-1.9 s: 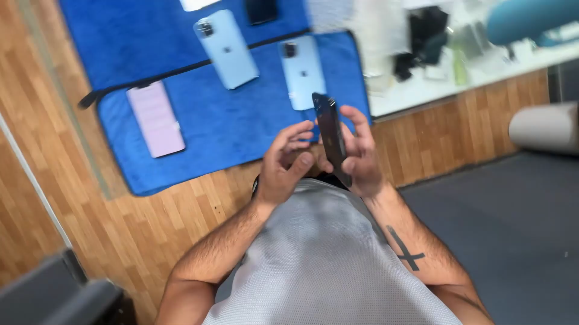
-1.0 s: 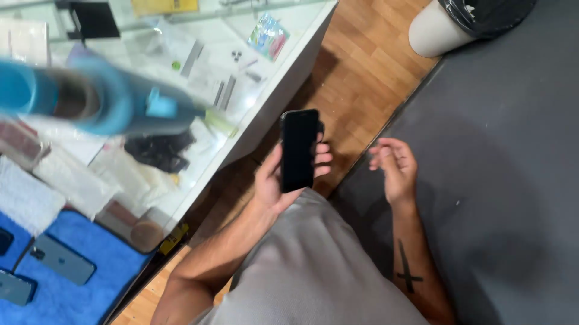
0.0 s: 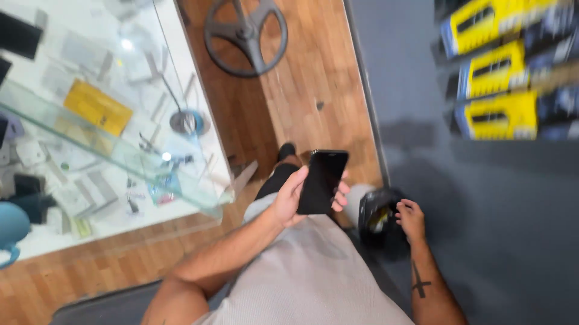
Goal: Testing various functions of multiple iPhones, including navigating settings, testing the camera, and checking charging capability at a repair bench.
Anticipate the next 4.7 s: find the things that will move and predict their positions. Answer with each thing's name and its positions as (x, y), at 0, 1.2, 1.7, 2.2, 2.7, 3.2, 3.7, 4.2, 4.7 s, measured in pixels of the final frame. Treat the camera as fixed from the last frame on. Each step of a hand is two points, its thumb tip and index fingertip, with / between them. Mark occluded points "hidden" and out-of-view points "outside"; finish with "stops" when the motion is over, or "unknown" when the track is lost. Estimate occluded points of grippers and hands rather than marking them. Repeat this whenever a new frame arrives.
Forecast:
black iPhone: (322, 182) outside outside outside outside outside outside outside outside
left hand: (306, 166)/(343, 177) outside outside outside outside outside outside outside outside
right hand: (397, 203)/(401, 202) outside outside outside outside outside outside outside outside

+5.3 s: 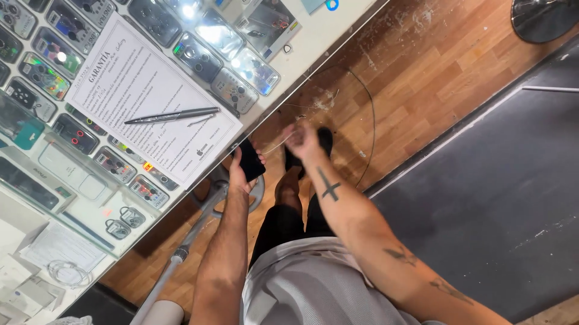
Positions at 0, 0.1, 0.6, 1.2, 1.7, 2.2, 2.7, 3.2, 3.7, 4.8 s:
black iPhone: (250, 160) (251, 161) (247, 161) (248, 176) (263, 215) (195, 281) (208, 268) (257, 243) (262, 220) (264, 176)
white charging cable: (278, 145) (294, 138) (361, 139) (376, 184) (333, 298) (294, 316) (310, 184) (290, 129) hidden hidden
left hand: (239, 145)/(256, 144) (241, 146)/(257, 146) (251, 149)/(258, 150) (257, 168)/(259, 170) (266, 212)/(277, 200) (138, 292)/(226, 249) (170, 285)/(224, 235) (232, 250)/(273, 222) (246, 223)/(274, 206) (243, 166)/(276, 161)
right hand: (300, 122)/(302, 129) (327, 109)/(324, 114) (478, 82)/(476, 82) (429, 146)/(457, 110) (394, 223)/(373, 198) (300, 280)/(288, 282) (351, 172)/(344, 174) (385, 124)/(388, 120) (243, 150)/(244, 151) (346, 181)/(336, 179)

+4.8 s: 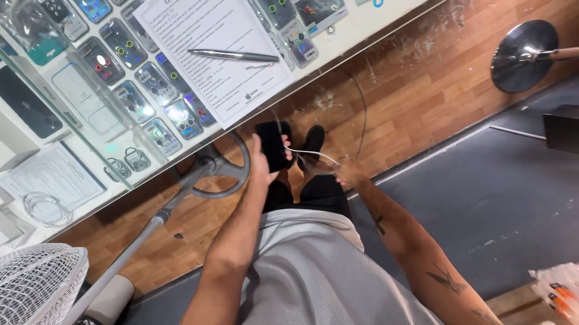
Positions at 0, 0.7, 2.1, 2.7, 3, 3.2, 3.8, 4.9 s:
black iPhone: (273, 146) (252, 154) (262, 220) (242, 218) (208, 177) (170, 148) (129, 140) (133, 114)
white charging cable: (313, 153) (364, 158) (331, 269) (314, 260) (276, 224) (239, 217) (202, 203) (209, 182)
left hand: (256, 133)/(287, 136) (236, 142)/(265, 144) (218, 225)/(281, 194) (200, 234)/(265, 186) (161, 189)/(233, 142) (117, 161)/(193, 109) (78, 153)/(142, 103) (68, 127)/(135, 92)
right hand: (342, 169)/(332, 166) (508, 136)/(502, 141) (320, 259)/(319, 252) (298, 249)/(295, 238) (266, 212)/(262, 197) (250, 157)/(246, 141) (209, 75)/(194, 57) (254, 35)/(243, 21)

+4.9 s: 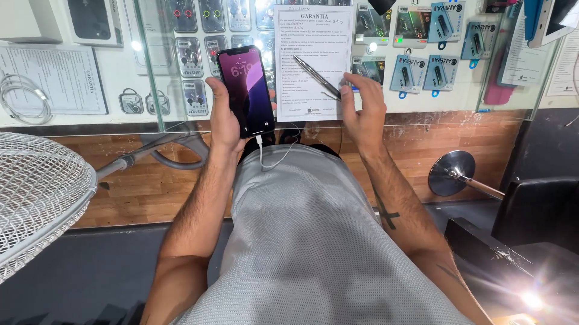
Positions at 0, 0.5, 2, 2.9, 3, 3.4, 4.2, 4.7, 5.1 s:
black iPhone: (246, 91) (248, 96) (244, 116) (231, 142) (236, 130) (246, 104) (241, 99) stops
white charging cable: (271, 165) (272, 167) (275, 173) (275, 176) (274, 168) (273, 158) (262, 154) (260, 150) (263, 149)
left hand: (207, 79)/(249, 74) (211, 82)/(261, 80) (204, 121)/(246, 98) (207, 149)/(222, 133) (209, 136)/(224, 121) (236, 119)/(237, 105) (229, 107)/(231, 95) (230, 104)/(233, 92) (231, 101)/(235, 90)
right hand: (347, 86)/(345, 74) (330, 91)/(329, 82) (275, 137)/(270, 111) (260, 148)/(252, 140) (265, 140)/(257, 131) (267, 124)/(264, 114) (262, 112)/(260, 93) (264, 110)/(263, 90) (264, 104)/(262, 85)

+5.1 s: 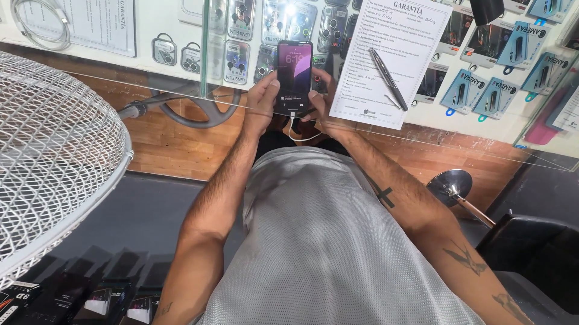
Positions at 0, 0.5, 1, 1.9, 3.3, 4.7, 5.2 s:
black iPhone: (293, 77) (293, 48) (296, 22) (300, 20) hidden hidden hidden
white charging cable: (299, 139) (288, 119) (291, 100) (293, 110) hidden hidden hidden
left hand: (278, 79)/(284, 67) (275, 51)/(274, 41) (279, 24)/(279, 14) (281, 33)/(275, 17) (138, 187)/(142, 182) unknown
right hand: (313, 91)/(314, 69) (317, 89)/(325, 66) (338, 116)/(325, 116) (322, 123)/(316, 124) (151, 212)/(154, 205) outside outside

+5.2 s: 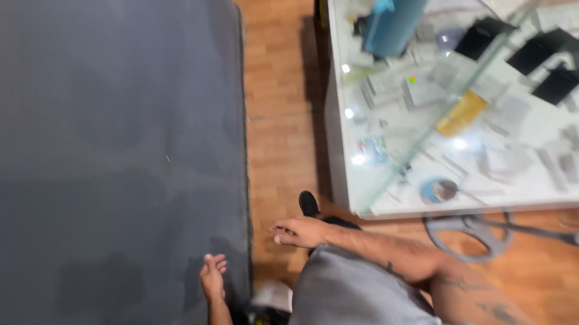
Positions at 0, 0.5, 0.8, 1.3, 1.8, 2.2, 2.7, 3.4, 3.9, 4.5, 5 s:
left hand: (209, 257)/(222, 257) (227, 201)/(230, 205) (222, 141)/(227, 148) (219, 31)/(220, 36) outside outside outside outside outside outside outside
right hand: (276, 238)/(271, 230) (263, 109)/(260, 107) (259, 52)/(261, 65) outside outside outside outside outside outside outside outside

